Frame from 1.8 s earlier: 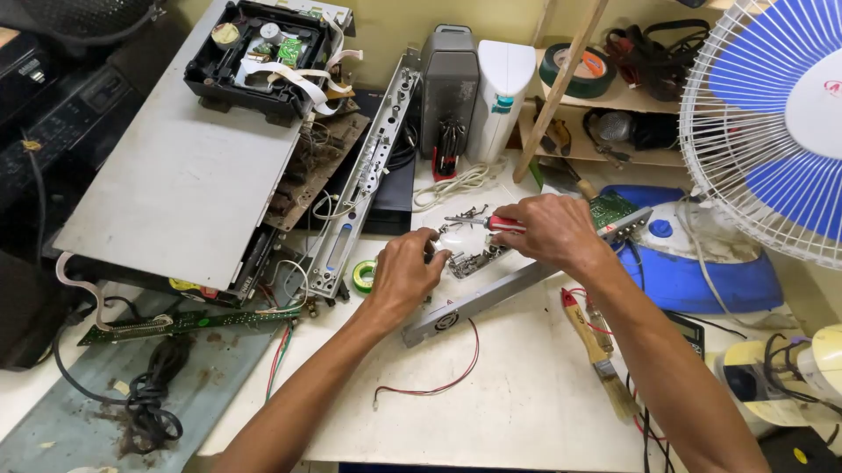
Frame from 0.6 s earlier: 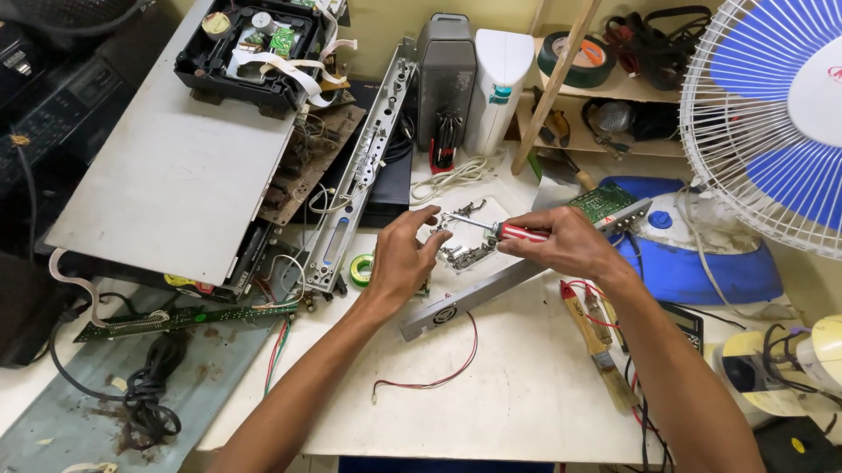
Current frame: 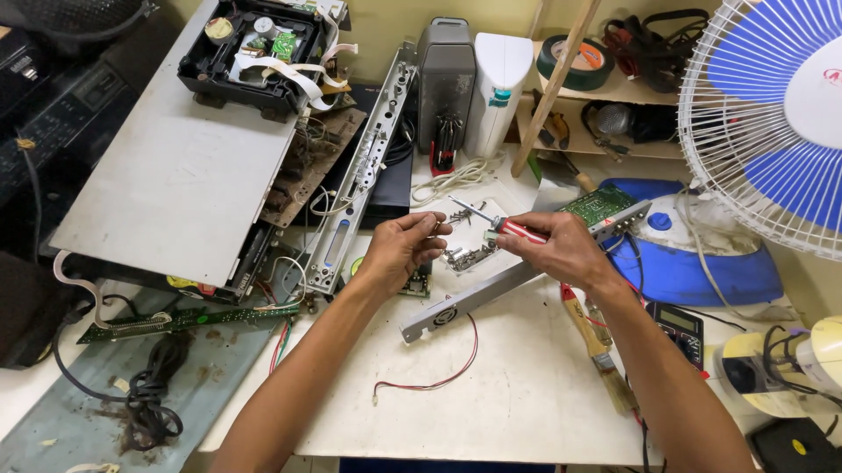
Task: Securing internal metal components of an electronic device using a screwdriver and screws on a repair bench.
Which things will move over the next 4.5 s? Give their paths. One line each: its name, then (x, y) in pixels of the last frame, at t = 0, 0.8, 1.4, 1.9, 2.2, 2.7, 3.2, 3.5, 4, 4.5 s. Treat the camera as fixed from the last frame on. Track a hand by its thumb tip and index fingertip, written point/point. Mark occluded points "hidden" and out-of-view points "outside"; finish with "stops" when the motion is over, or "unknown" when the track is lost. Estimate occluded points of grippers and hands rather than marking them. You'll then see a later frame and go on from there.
red and white flag-pattern screwdriver: (508, 227) (515, 236) (525, 296) (523, 299) (522, 300) (524, 307) (522, 312) (521, 348) (503, 391) (487, 391)
small metal screw: (441, 223) (444, 222) (463, 252) (466, 255) (467, 258) (469, 265) (470, 275) (473, 297) (457, 333) (442, 339)
left hand: (433, 218)/(441, 216) (443, 226)/(444, 214) (455, 250)/(464, 244) (458, 256)/(469, 249) (458, 261)/(469, 249) (459, 266)/(471, 259) (461, 274)/(473, 270) (465, 289)/(474, 295) (440, 298)/(455, 276) (430, 323)/(433, 295)
right hand: (501, 244)/(504, 227) (506, 251)/(514, 234) (520, 316)/(525, 287) (518, 317)/(522, 290) (519, 318)/(523, 292) (521, 325)/(524, 301) (520, 332)/(530, 301) (524, 370)/(524, 341) (507, 415)/(507, 383) (493, 413)/(493, 383)

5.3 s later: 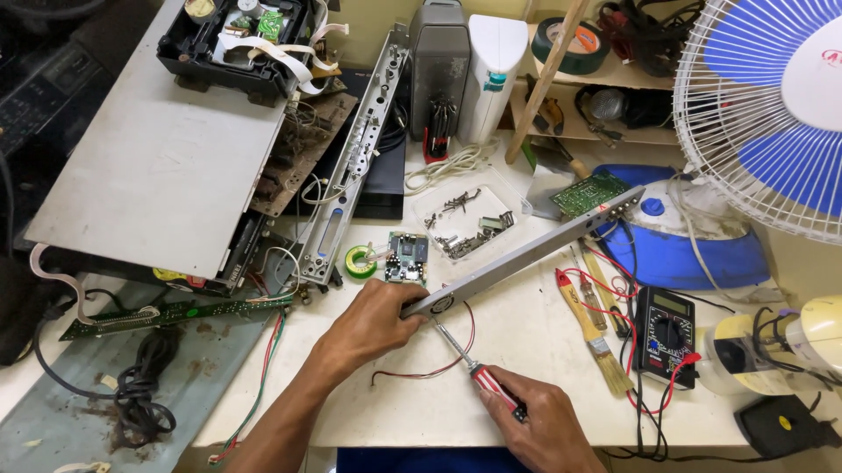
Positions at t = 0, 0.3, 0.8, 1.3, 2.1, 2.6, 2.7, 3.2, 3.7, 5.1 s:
red and white flag-pattern screwdriver: (480, 374) (485, 372) (499, 381) (501, 384) stops
long gray metal panel with small fan and circuit board: (524, 256) (526, 255) (533, 256) (538, 254) (539, 256) (539, 255) (540, 253) (540, 255) (541, 254) (549, 269)
left hand: (426, 319)/(429, 296) (426, 318)/(433, 307) (433, 324)/(444, 310) (440, 325)/(449, 310) (443, 325)/(454, 309) (444, 322)/(454, 306) (442, 322)/(455, 305) (445, 321)/(458, 305) (447, 319)/(459, 303) (463, 335)/(480, 326)
right hand: (484, 394)/(483, 367) (494, 389)/(486, 368) (502, 401)/(502, 388) (501, 405)/(509, 398) (504, 398)/(508, 401) (501, 403)/(516, 399) (508, 398)/(507, 399) (509, 399)/(500, 397) (513, 394)/(496, 397) (505, 409)/(506, 381)

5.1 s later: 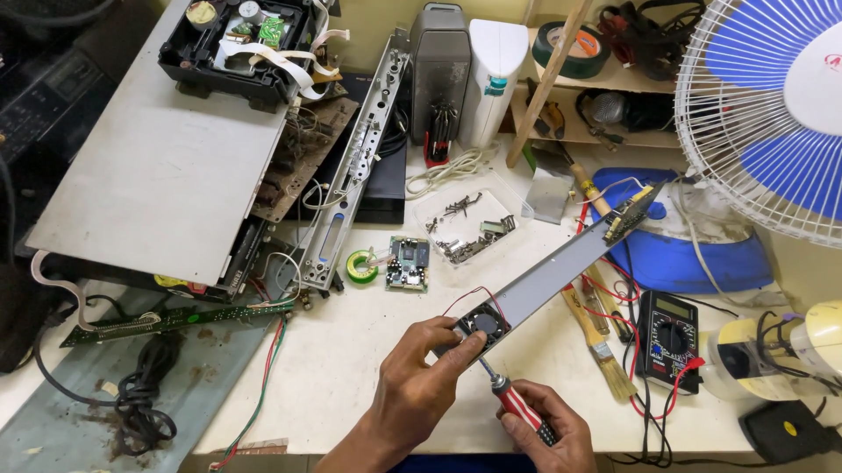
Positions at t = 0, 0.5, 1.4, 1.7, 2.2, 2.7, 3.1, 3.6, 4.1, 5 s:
red and white flag-pattern screwdriver: (505, 392) (505, 392) (500, 393) (498, 394) (498, 395) (502, 395) (513, 387) (502, 388) (505, 391) (520, 372)
long gray metal panel with small fan and circuit board: (549, 276) (553, 275) (566, 285) (566, 285) (566, 290) (569, 290) (563, 280) (539, 263) stops
left hand: (463, 343)/(479, 334) (460, 349)/(478, 344) (461, 351)/(476, 348) (463, 350)/(474, 344) (456, 356)/(476, 352) (460, 358)/(475, 351) (454, 341)/(458, 323) (442, 328)/(444, 304) (445, 331)/(448, 303) (442, 337)/(441, 307)
right hand: (505, 416)/(507, 387) (504, 418)/(506, 388) (499, 419)/(504, 391) (498, 420)/(502, 392) (499, 422)/(503, 392) (500, 420)/(507, 391) (514, 409)/(522, 380) (504, 414)/(512, 382) (508, 418)/(512, 385) (523, 392)/(531, 364)

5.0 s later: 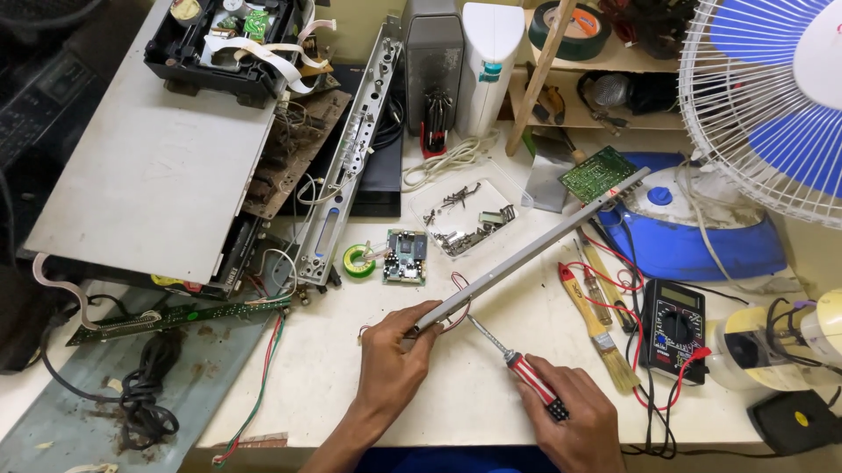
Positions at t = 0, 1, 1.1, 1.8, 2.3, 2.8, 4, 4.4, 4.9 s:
red and white flag-pattern screwdriver: (518, 364) (523, 347) (511, 346) (526, 355) stops
left hand: (439, 330)/(438, 300) (438, 331)/(435, 294) (434, 325)/(438, 298) (441, 327)/(454, 310) (440, 328)/(452, 318) (436, 324)/(446, 311) (469, 260)/(428, 192) (464, 263)/(436, 189) (450, 268)/(446, 183)
right hand: (521, 384)/(529, 357) (514, 358)/(525, 332) (492, 353)/(498, 340) (458, 336)/(457, 332) (451, 334)/(453, 331) (448, 332)/(447, 331) (504, 255)/(501, 247) (488, 211)/(479, 204) (506, 208)/(499, 199)

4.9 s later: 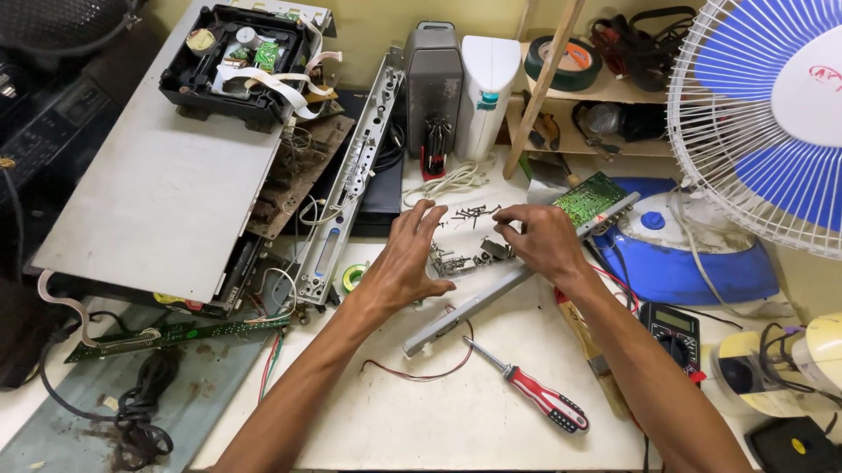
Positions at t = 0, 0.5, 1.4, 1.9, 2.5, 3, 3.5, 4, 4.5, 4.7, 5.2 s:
red and white flag-pattern screwdriver: (518, 377) (518, 377) (541, 312) (490, 242) (465, 243) (460, 225) (453, 237) (449, 236) (458, 235) (458, 237) (462, 231)
clear plastic tray of screws: (470, 238) (469, 238) (469, 239) (465, 241) (462, 242) stops
left hand: (448, 290)/(445, 207) (441, 292)/(440, 212) (438, 299)/(441, 226) (438, 297)/(440, 220) (435, 295)/(440, 220) (437, 297)/(439, 220) (440, 295)/(436, 217) (439, 295)/(438, 218) (440, 297)/(439, 225) (439, 297)/(432, 256) (439, 297)/(439, 278)
right hand: (503, 232)/(497, 222) (510, 367)/(516, 353) (548, 327)/(534, 318) (496, 254)/(471, 259) (478, 268)/(460, 258) (482, 245)/(466, 227) (463, 264)/(463, 255) (457, 257)/(462, 250) (463, 266)/(469, 253) stops

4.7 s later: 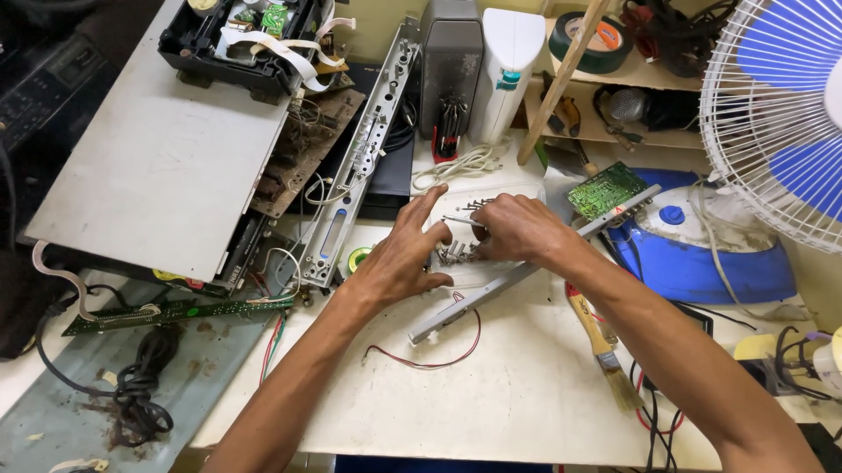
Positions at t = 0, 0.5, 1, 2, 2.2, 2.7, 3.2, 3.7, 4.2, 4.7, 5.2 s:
red and white flag-pattern screwdriver: (475, 223) (479, 218) (459, 225) (474, 210) (473, 211) (474, 222) (475, 221) (484, 213) (487, 230) stops
left hand: (448, 284)/(444, 242) (449, 285)/(450, 265) (448, 285)/(439, 251) (449, 286)/(442, 239) (449, 286)/(441, 238) (450, 286)/(441, 239) (449, 286)/(442, 241) (450, 283)/(454, 260) stops
right hand: (484, 252)/(489, 238) (479, 249)/(486, 238) (451, 263)/(469, 238) (469, 240)/(488, 229) (469, 243)/(488, 233) (474, 253)/(487, 240) (474, 249)/(489, 235) (482, 238)/(496, 229) (481, 259)/(494, 234) (504, 255)/(490, 249) (496, 252)/(494, 259)

